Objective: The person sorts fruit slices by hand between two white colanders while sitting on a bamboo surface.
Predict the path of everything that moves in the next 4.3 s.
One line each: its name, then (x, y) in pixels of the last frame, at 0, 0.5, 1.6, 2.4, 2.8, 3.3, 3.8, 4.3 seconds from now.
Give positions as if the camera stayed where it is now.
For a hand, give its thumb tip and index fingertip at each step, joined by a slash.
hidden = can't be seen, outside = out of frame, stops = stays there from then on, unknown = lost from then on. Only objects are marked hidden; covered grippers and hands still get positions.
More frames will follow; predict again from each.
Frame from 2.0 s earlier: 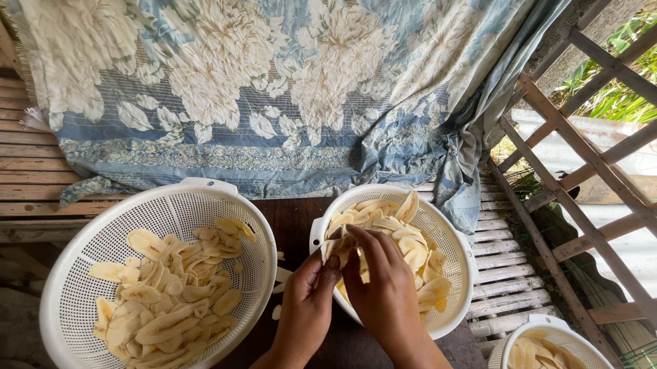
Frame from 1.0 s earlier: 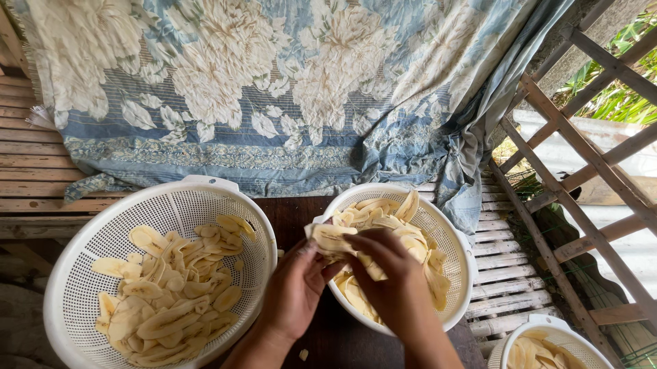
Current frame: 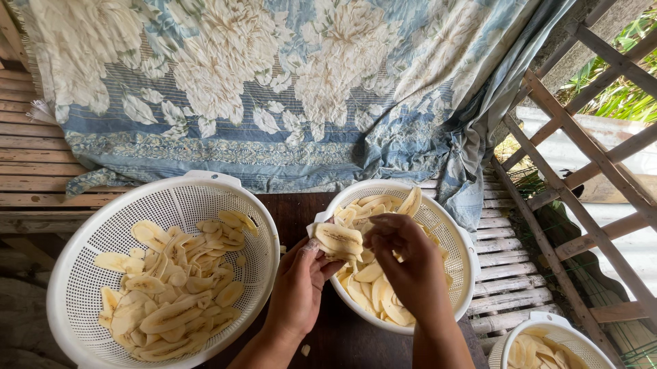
bunch of banana slices: (338, 241) (347, 247) (323, 233) (374, 276) (335, 243) (321, 229) (320, 226) (344, 237)
left hand: (311, 243)/(334, 232) (340, 256)/(349, 239) (324, 244)/(304, 210) (353, 304)/(365, 238) (330, 246)/(325, 209) (308, 232)/(308, 211) (320, 246)/(292, 199) (342, 268)/(317, 204)
right hand: (373, 242)/(373, 220) (357, 257)/(358, 227) (362, 256)/(353, 239) (456, 211)/(454, 200) (405, 226)/(405, 208) (390, 245)/(387, 222) (418, 235)/(421, 219) (367, 246)/(365, 238)

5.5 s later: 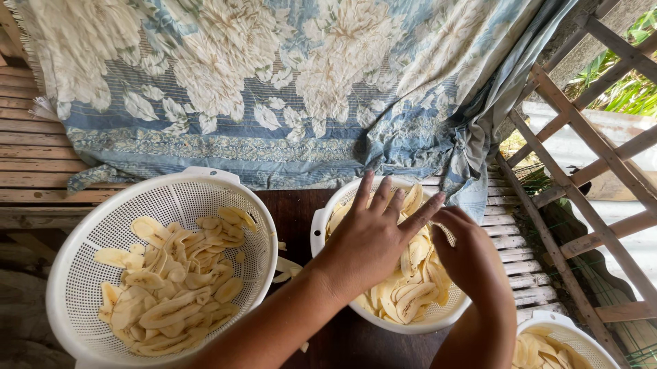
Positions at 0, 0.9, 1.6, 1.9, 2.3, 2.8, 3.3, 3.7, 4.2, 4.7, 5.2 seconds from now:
bunch of banana slices: hidden hidden hidden hidden (195, 197) (339, 223) (323, 223) (351, 251) (351, 245) (340, 230) (346, 240)
left hand: (409, 266)/(442, 193) (276, 195)/(275, 199) (226, 237)/(230, 216) (220, 217)/(222, 212) (188, 191)/(190, 181) (319, 215)/(325, 209) (302, 220)/(305, 211) (343, 247)/(339, 230) (336, 246)/(331, 222) (328, 240)/(321, 214) (325, 236)/(319, 221)
right hand: (433, 229)/(426, 211) (457, 227)/(450, 211) (436, 233)/(429, 218) (431, 233)/(425, 218) (402, 241)/(395, 225) (346, 262)/(339, 242) (424, 250)/(422, 232) (389, 248)/(382, 230) (417, 245)/(410, 225) (399, 264)/(396, 245) (378, 262)/(366, 246)

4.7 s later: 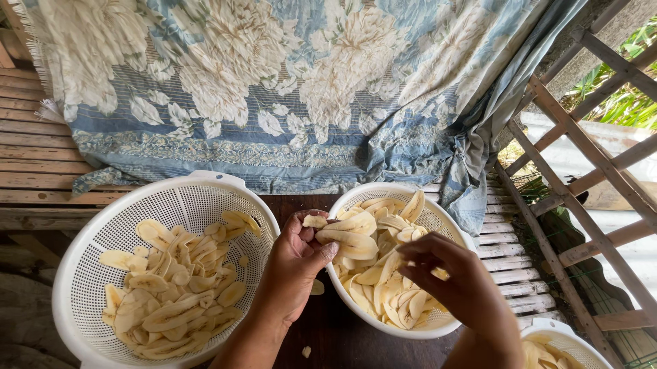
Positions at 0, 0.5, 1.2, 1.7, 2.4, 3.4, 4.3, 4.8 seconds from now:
bunch of banana slices: (347, 235) (352, 245) (356, 238) (335, 228) (349, 247) hidden hidden hidden
bunch of banana slices: hidden hidden hidden hidden hidden (235, 235) (227, 227) (349, 235)
left hand: (335, 245)/(328, 219) (332, 241)/(326, 226) (327, 235)/(335, 219) (322, 235)/(341, 219) (357, 258)/(355, 244) (229, 238)/(231, 218) (230, 237)/(225, 230) (350, 250)/(347, 230)
right hand: (405, 270)/(402, 251) (384, 267)/(373, 252) (401, 252)/(391, 240) (359, 259)/(358, 236) (376, 253)/(369, 239) (439, 225)/(437, 216) (427, 230)/(423, 218) (365, 250)/(366, 222)

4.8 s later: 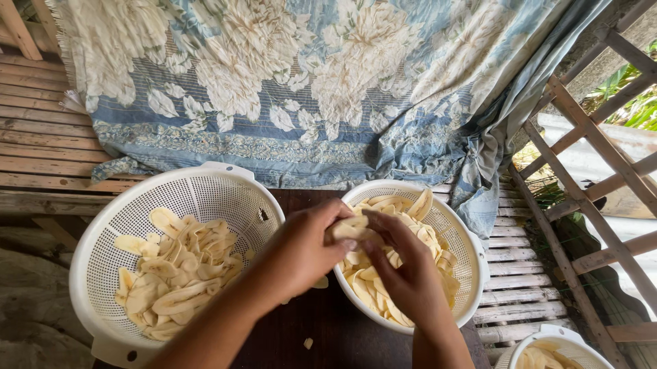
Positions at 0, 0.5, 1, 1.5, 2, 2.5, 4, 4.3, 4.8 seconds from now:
bunch of banana slices: (351, 230) (331, 214) (345, 229) (354, 229) (347, 233) (348, 229) (378, 238) (377, 247) hidden
left hand: (352, 245)/(350, 225) (336, 219)/(336, 210) (352, 233)/(342, 204) (369, 242)/(351, 209) (360, 237)/(344, 213) (354, 237)/(342, 207) (370, 255)/(360, 200) (370, 262)/(358, 200) (198, 295)/(194, 275)
right hand: (367, 245)/(369, 217) (407, 229)/(404, 213) (388, 239)/(381, 223) (391, 237)/(382, 221) (384, 242)/(377, 225) (427, 229)/(420, 216) (392, 247)/(392, 216) (387, 262)/(386, 227) (469, 216)/(475, 199)

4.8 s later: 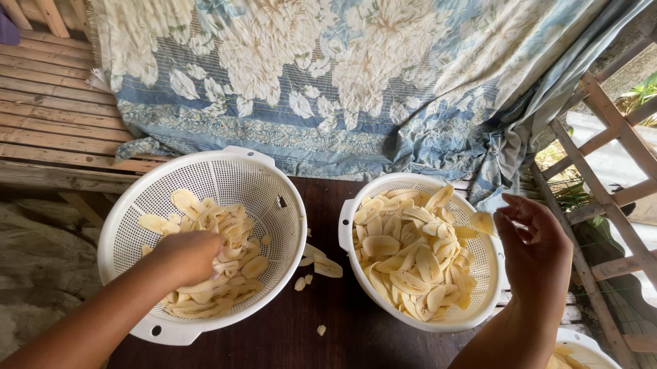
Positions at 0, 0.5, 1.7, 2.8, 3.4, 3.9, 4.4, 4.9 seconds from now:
bunch of banana slices: hidden (234, 276) (373, 225) (369, 226) (354, 212) (378, 226) (378, 222) (392, 244)
left hand: (219, 275)/(215, 255) (224, 289)/(230, 277) (374, 221)/(382, 204) (370, 226)/(376, 209) (348, 210)/(354, 194) (371, 225)/(380, 206) (357, 215)/(380, 200) (379, 239)/(399, 224)
right hand: (497, 214)/(506, 197) (472, 218)/(475, 201) (458, 228)/(455, 215) (411, 241)/(408, 207) (452, 241)/(445, 225) (435, 240)/(430, 214) (481, 225)/(481, 218) (405, 230)/(405, 212)

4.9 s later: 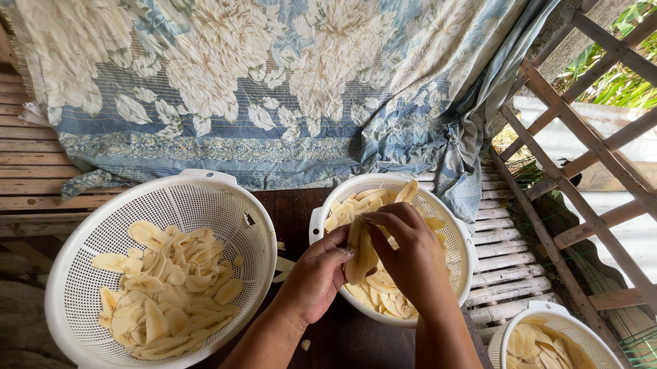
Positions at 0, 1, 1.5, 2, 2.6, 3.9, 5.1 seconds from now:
bunch of banana slices: (360, 249) (331, 220) (333, 221) (359, 235) (348, 228) (350, 232) (322, 213)
left hand: (347, 246)/(366, 227) (315, 226)/(329, 202) (320, 230)/(330, 207) (344, 247)/(353, 213) (335, 247)/(345, 204) (347, 241)/(350, 215) (317, 221)/(328, 202)
right hand: (370, 233)/(368, 216) (347, 256)/(339, 241) (345, 252)/(339, 241) (384, 226)/(385, 210) (456, 198)/(452, 190) (398, 227)/(392, 211) (449, 221)/(451, 209)

